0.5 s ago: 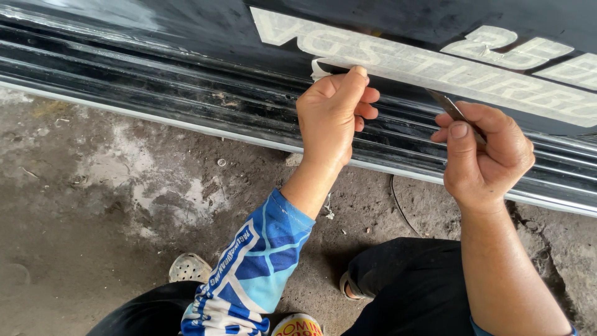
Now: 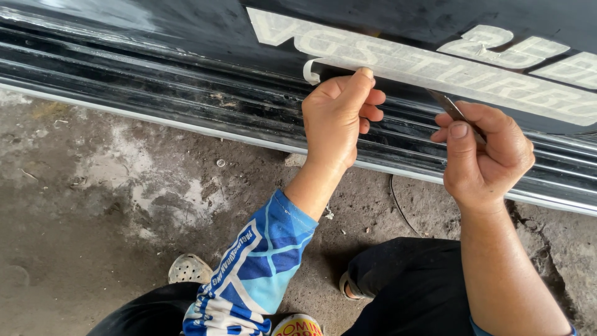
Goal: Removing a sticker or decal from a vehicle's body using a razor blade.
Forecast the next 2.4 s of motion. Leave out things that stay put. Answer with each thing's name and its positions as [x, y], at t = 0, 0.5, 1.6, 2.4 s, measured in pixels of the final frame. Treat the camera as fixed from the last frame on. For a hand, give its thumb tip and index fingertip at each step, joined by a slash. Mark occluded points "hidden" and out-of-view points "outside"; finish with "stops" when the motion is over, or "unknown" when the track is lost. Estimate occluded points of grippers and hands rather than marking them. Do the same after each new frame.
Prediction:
metal razor blade: [454, 112] [454, 113] [465, 106] hidden
thin curled strip of white masking tape: [321, 61] [319, 62] [315, 59] [356, 79]
left hand: [366, 72]/[372, 85] [370, 73]/[378, 88] [387, 76]/[393, 96] [332, 170]/[323, 170]
right hand: [461, 117]/[460, 107] [459, 117]/[461, 107] [470, 119]/[470, 110] [414, 89]/[422, 93]

